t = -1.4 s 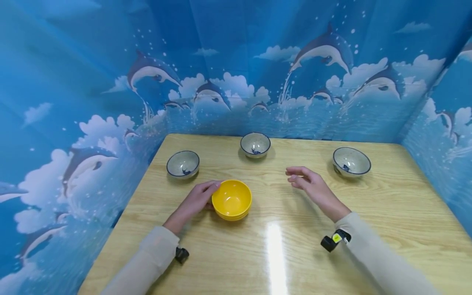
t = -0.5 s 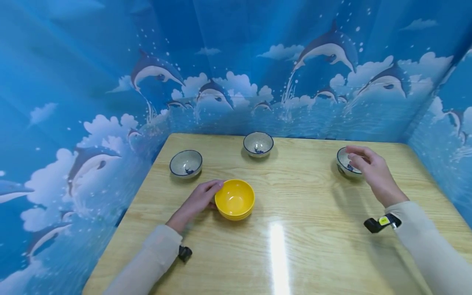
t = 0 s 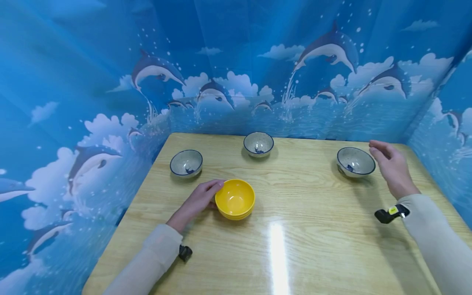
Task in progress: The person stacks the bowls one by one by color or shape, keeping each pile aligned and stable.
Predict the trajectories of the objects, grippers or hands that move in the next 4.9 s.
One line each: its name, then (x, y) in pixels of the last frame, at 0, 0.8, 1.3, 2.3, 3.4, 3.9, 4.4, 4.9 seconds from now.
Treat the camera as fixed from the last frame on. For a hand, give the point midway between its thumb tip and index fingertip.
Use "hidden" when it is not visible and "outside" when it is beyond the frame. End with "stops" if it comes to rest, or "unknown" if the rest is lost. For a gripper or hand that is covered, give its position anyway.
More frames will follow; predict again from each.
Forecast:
white ceramic bowl with blue rim and fish motif: (355, 163) (355, 163) (355, 163) (353, 165) (330, 178) (322, 186) (316, 194) (310, 200)
left hand: (224, 181) (224, 181) (224, 181) (224, 181) (224, 181) (224, 181) (221, 176) (205, 164)
right hand: (371, 142) (376, 148) (371, 153) (366, 160) (342, 170) (333, 177) (326, 184) (320, 189)

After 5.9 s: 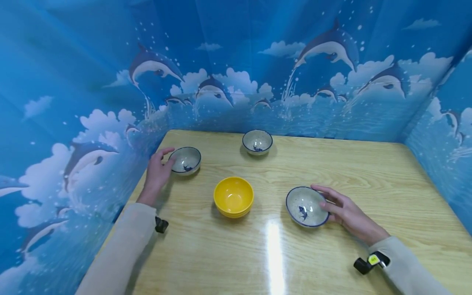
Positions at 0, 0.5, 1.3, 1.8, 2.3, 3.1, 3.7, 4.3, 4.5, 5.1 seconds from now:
white ceramic bowl with blue rim and fish motif: (308, 206) (307, 207) (308, 207) (310, 207) (311, 208) (311, 209) (316, 214) stops
white ceramic bowl with blue rim and fish motif: (185, 161) (184, 161) (185, 161) (186, 162) (190, 162) (202, 155) (218, 153) (237, 156) (242, 157) (262, 161)
left hand: (173, 152) (171, 155) (170, 159) (171, 161) (175, 160) (187, 151) (203, 146) (223, 147) (228, 148) (248, 150)

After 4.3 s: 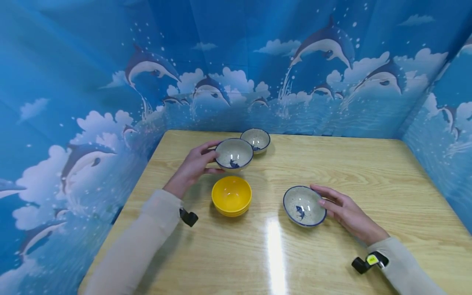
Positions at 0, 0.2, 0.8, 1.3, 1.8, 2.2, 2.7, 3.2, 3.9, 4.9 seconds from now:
white ceramic bowl with blue rim and fish motif: (234, 155) (239, 156) (258, 160) (275, 168) (288, 178) (296, 186) (302, 195) (303, 197) (305, 201) (307, 203)
left hand: (220, 147) (225, 147) (245, 149) (262, 157) (275, 165) (283, 173) (290, 180) (292, 183) (295, 186) (293, 190)

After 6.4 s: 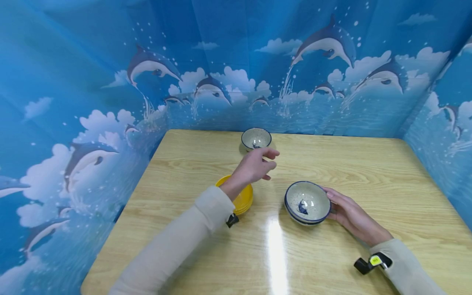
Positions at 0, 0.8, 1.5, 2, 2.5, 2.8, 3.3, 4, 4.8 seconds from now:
white ceramic bowl with blue rim and fish motif: (256, 139) (256, 139) (256, 139) (256, 139) (256, 139) (256, 139) (256, 139) (256, 141) (268, 141)
left hand: (278, 160) (252, 137) (244, 129) (245, 128) (244, 129) (244, 131) (244, 134) (245, 136) (256, 134)

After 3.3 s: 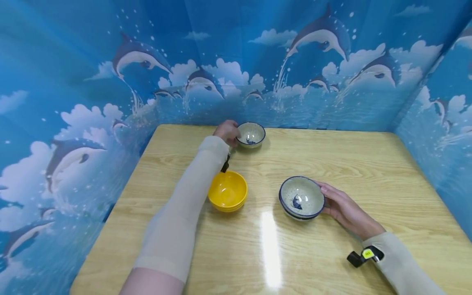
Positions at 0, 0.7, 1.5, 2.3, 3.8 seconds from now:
white ceramic bowl with blue rim and fish motif: (251, 134) (251, 137) (263, 136) (275, 144) (301, 178)
left hand: (238, 130) (238, 131) (250, 130) (262, 135) (288, 165)

